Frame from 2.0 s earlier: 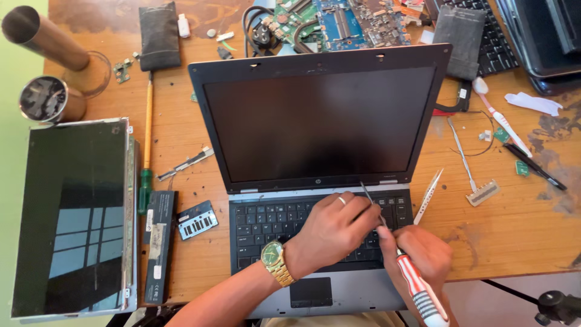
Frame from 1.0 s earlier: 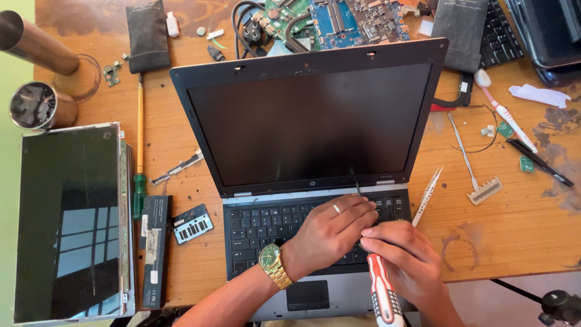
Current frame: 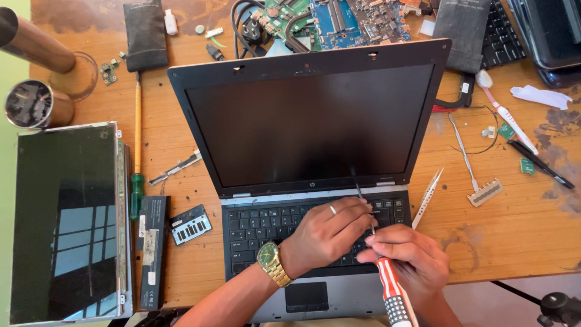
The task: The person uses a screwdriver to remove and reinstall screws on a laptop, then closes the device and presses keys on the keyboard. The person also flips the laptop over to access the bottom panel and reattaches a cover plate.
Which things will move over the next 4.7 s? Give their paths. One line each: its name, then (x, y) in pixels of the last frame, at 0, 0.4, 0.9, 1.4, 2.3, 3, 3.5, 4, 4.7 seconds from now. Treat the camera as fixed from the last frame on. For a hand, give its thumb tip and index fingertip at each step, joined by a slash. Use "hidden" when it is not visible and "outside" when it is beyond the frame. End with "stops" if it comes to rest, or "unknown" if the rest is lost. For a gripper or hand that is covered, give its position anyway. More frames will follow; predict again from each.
right hand: (358, 254)/(377, 245) (367, 243)/(381, 244) (370, 259)/(370, 249) (363, 249)/(374, 242) (358, 246)/(371, 243) (364, 256)/(383, 249) (404, 314)/(399, 298) (398, 310)/(404, 288) (387, 325)/(386, 317)

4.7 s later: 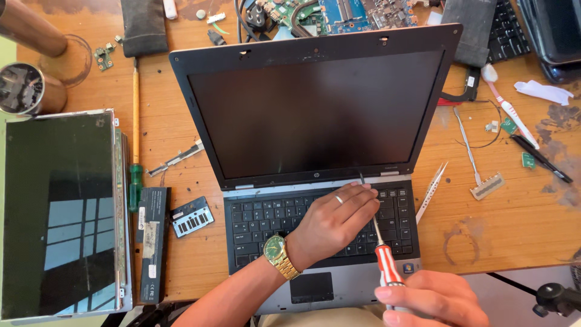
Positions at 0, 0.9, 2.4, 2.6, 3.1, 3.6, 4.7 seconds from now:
stars-and-stripes handled screwdriver: (383, 253) (389, 258) (410, 266) (391, 260) (378, 264) (382, 285) (399, 270)
tiny black screw: hidden hidden hidden hidden hidden (260, 246) (281, 254)
left hand: (366, 214)/(374, 202) (372, 218)/(380, 205) (226, 195)/(231, 190) (155, 211)/(150, 211) (169, 215)/(165, 214) (258, 249)/(254, 244) (277, 251)/(275, 249)
right hand: (394, 317)/(394, 310) (389, 313)/(398, 309) (388, 258)/(397, 248) (367, 254)/(375, 242) (355, 258)/(363, 248) (381, 303)/(363, 277) (369, 275)/(362, 264)

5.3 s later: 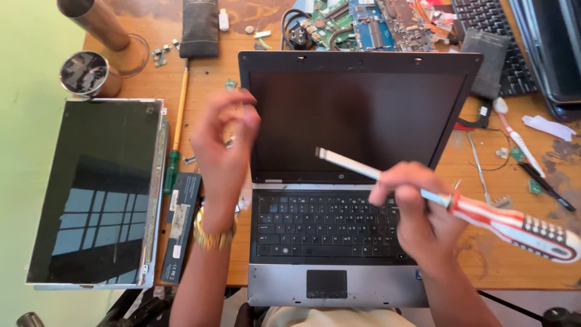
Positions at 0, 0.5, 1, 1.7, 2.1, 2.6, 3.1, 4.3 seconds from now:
stars-and-stripes handled screwdriver: (452, 203) (377, 86) (350, 86) (302, 88) (317, 82) (294, 85) (307, 88) hidden
tiny black screw: (317, 152) (296, 59) hidden hidden hidden hidden hidden hidden
left hand: (255, 112)/(248, 101) (284, 61)/(250, 29) (280, 69)/(265, 37) (306, 66)/(307, 56) (302, 69)/(309, 56) (307, 77)/(310, 59) (306, 69)/(314, 58) (244, 34)/(255, 62)
right hand: (402, 190)/(387, 177) (333, 70)/(332, 71) (314, 71)/(316, 71) (301, 89)/(282, 73) (288, 105)/(308, 69) (297, 90)/(300, 71) (296, 85)/(294, 75) (353, 91)/(349, 63)

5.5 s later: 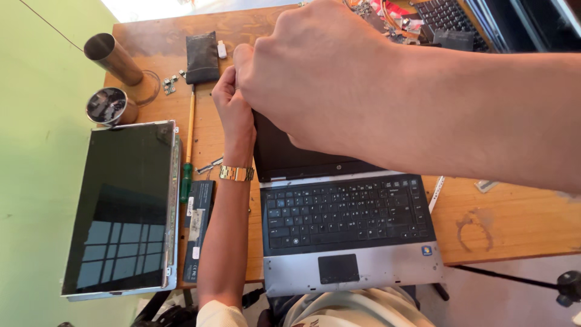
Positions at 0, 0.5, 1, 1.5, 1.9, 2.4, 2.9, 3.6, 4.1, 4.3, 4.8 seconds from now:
HP laptop: (340, 177) (343, 172) (347, 181) (355, 222) (355, 229) (348, 230) (354, 230) (347, 195) (344, 200) stops
stars-and-stripes handled screwdriver: hidden (539, 168) (493, 228) (486, 202) (481, 182) stops
left hand: (249, 72)/(254, 67) (237, 64)/(249, 67) (228, 86)/(240, 86) (226, 194)/(236, 179) (258, 291)/(271, 278) (289, 292)/(271, 261) (270, 280)/(255, 267) (263, 145)/(257, 174) (269, 159)/(259, 187) (271, 160)/(257, 186) (239, 204)/(231, 202)
right hand: (295, 100)/(277, 69) (537, 191)/(537, 161) (494, 243)/(503, 233) (494, 216)/(487, 164) (520, 279)/(461, 247) (422, 281)/(425, 243) (453, 264)/(459, 247) (420, 134)/(424, 124) (396, 147)/(407, 137) (391, 160)/(408, 137) (435, 189)/(436, 168)

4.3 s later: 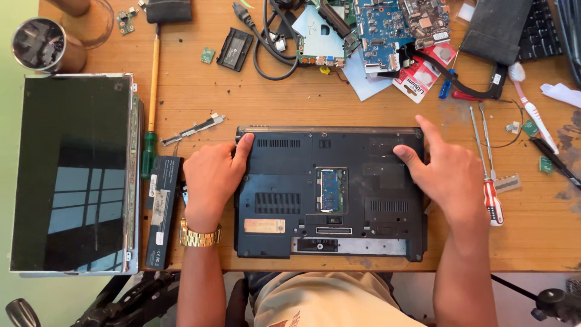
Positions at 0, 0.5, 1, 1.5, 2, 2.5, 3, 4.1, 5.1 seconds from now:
stars-and-stripes handled screwdriver: (488, 182) (488, 182) (494, 186) (469, 186) (428, 185) (421, 183) (385, 189) (388, 171) (387, 173)
silver tweezers: hidden hidden (471, 189) (471, 168) stops
left hand: (250, 136)/(233, 162) (208, 191)/(200, 187) (243, 203)/(229, 190) (268, 205)/(257, 191) (274, 210)/(265, 196) (273, 210)/(264, 197) (277, 209)/(270, 196) (364, 185)/(357, 172) (349, 187)/(363, 177)
right hand: (395, 149)/(421, 119) (437, 189)/(445, 165) (485, 209)/(512, 204) outside/(565, 232) (471, 202)/(487, 172) (455, 197)/(479, 169) (392, 204)/(404, 171) (364, 179)/(377, 177) (361, 189)/(363, 178)

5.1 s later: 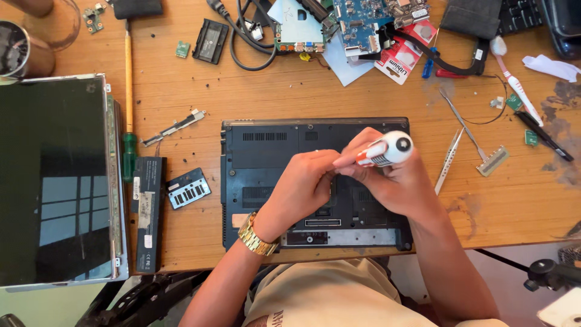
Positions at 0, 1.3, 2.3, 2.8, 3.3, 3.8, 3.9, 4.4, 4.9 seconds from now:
stars-and-stripes handled screwdriver: (370, 156) (363, 161) (367, 167) (358, 162) (369, 165) (372, 175) (366, 166) (366, 169) (380, 171)
left hand: (334, 173)/(347, 161) (329, 177)/(335, 174) (345, 179)/(342, 172) (331, 185)/(348, 167) (340, 183)/(346, 170) (343, 183)/(351, 170) (335, 179)/(354, 169) (335, 184)/(352, 171) (351, 183)/(352, 168)
right hand: (345, 174)/(346, 163) (365, 174)/(364, 152) (364, 185)/(368, 122) (356, 184)/(371, 132) (355, 185)/(380, 136) (355, 204)/(376, 138) (378, 208)/(380, 145) (369, 194)/(378, 142) (354, 201)/(382, 137)

